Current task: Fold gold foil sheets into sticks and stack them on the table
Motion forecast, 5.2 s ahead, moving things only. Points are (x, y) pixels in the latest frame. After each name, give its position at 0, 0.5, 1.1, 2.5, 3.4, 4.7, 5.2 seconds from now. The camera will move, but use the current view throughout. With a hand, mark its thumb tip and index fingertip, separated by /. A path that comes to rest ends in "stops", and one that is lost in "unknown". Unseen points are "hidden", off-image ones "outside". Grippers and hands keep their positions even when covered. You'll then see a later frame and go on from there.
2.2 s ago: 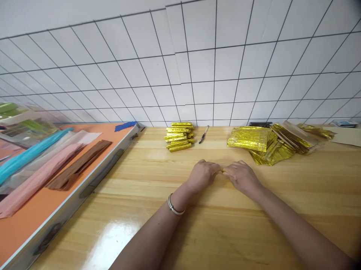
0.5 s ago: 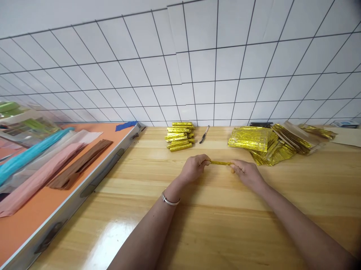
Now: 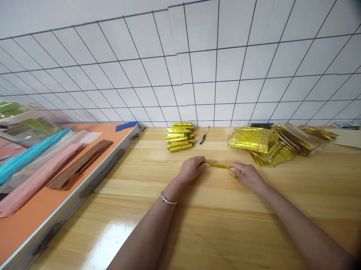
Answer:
folded gold foil strip: (219, 166) (219, 168) (220, 170) (232, 164) (227, 165) (228, 170) (228, 168)
left hand: (208, 164)/(206, 165) (208, 166)/(205, 168) (213, 168)/(212, 169) (223, 174)/(222, 174) (222, 168)/(221, 168) (225, 173)/(225, 174) (225, 172)/(225, 173)
right hand: (232, 169)/(229, 173) (230, 171)/(228, 173) (228, 172)/(225, 172) (236, 161)/(236, 162) (230, 165)/(229, 170) (231, 170)/(235, 155) (233, 172)/(234, 155)

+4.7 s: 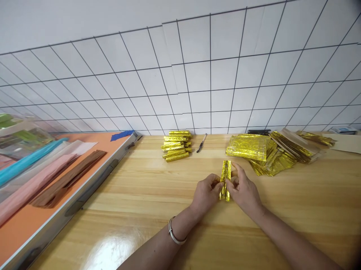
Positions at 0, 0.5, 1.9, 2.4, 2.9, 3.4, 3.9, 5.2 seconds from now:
folded gold foil strip: (226, 180) (225, 178) (222, 185) (221, 187) (221, 188) (219, 184) (220, 182) (216, 178)
left hand: (222, 184)/(223, 184) (222, 183)/(222, 184) (214, 175)/(210, 173) (214, 176)/(213, 173) (214, 175)/(212, 173) (215, 173)/(210, 172) (218, 177)/(212, 169) (212, 170)/(206, 162)
right hand: (228, 180)/(233, 164) (231, 182)/(232, 164) (230, 183)/(223, 171) (229, 185)/(221, 174) (227, 185)/(220, 174) (226, 186)/(219, 174) (226, 185)/(220, 173) (231, 180)/(227, 169)

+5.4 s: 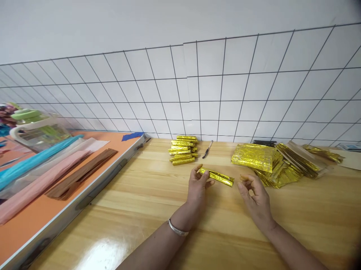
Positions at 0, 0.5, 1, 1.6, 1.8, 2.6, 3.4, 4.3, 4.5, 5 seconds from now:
folded gold foil strip: (217, 177) (220, 176) (222, 176) (223, 178) stops
left hand: (209, 171)/(202, 165) (211, 174)/(204, 168) (213, 175)/(207, 168) (213, 175)/(210, 170) (215, 175)/(212, 170) (217, 177)/(212, 172) (218, 178)/(212, 174) (219, 179)/(212, 175) stops
right hand: (240, 185)/(241, 178) (237, 186)/(237, 185) (239, 185)/(238, 185) (242, 184)/(239, 186) (241, 185)/(238, 184) (238, 188)/(234, 182) (238, 184)/(236, 184) (239, 183)/(238, 187) (240, 183)/(239, 187) (242, 181)/(241, 184)

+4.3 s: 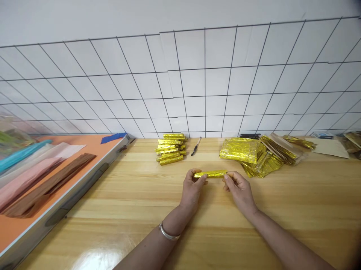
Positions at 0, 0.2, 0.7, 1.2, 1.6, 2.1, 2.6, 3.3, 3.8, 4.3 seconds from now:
folded gold foil strip: (211, 174) (211, 174) (212, 174) (214, 174) (214, 176) (215, 176) (216, 176) (217, 177) (218, 178) (217, 182)
left hand: (206, 174)/(201, 172) (206, 174)/(200, 171) (207, 175)/(202, 173) (208, 176)/(205, 173) (209, 178)/(209, 174) (209, 177)/(210, 175) (210, 178)/(211, 176) (210, 179)/(212, 177) (210, 181)/(213, 179) (213, 184)/(216, 181)
right hand: (226, 176)/(225, 180) (226, 176)/(226, 180) (228, 174)/(228, 177) (230, 174)/(229, 177) (229, 174)/(229, 178) (230, 173)/(229, 178) (230, 172)/(229, 170) (231, 172)/(230, 171) (230, 174)/(229, 171) (221, 179)/(223, 175)

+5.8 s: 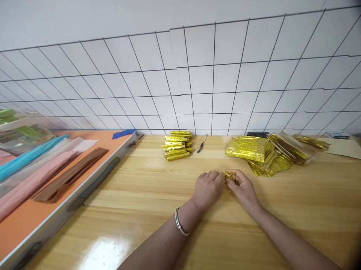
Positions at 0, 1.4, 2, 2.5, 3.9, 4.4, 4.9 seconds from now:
folded gold foil strip: (227, 177) (225, 182) (224, 180) (225, 178) (217, 169) (222, 179) (225, 184)
left hand: (222, 179)/(224, 177) (226, 188)/(228, 181) (222, 186)/(227, 178) (222, 187)/(225, 178) (214, 171)/(208, 160) (220, 178)/(218, 164) (219, 176)/(218, 174)
right hand: (225, 178)/(227, 175) (229, 177)/(227, 173) (229, 179)/(225, 174) (227, 180)/(225, 175) (231, 176)/(230, 166) (225, 183)/(221, 176) (225, 183)/(222, 175)

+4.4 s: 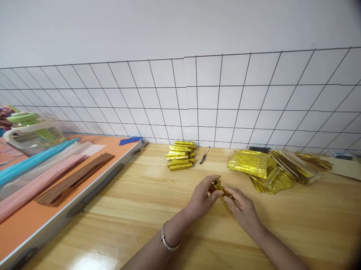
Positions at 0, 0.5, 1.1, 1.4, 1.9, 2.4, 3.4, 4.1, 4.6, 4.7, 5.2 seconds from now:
folded gold foil strip: (223, 194) (226, 199) (227, 199) (227, 200) (227, 201) (225, 204) (220, 187) (219, 191) stops
left hand: (221, 192)/(220, 178) (221, 190)/(220, 188) (220, 191)/(220, 189) (220, 190)/(221, 189) (219, 190)/(219, 189) (220, 191)/(221, 183) (206, 185)/(207, 182) (207, 189)/(210, 190) stops
right hand: (226, 198)/(222, 189) (226, 198)/(223, 189) (230, 196)/(224, 188) (229, 196)/(223, 189) (228, 198)/(223, 189) (225, 202)/(223, 191) (232, 192)/(230, 186) (231, 194)/(229, 193) (231, 195)/(228, 193) (231, 195)/(228, 194) (232, 195)/(230, 196)

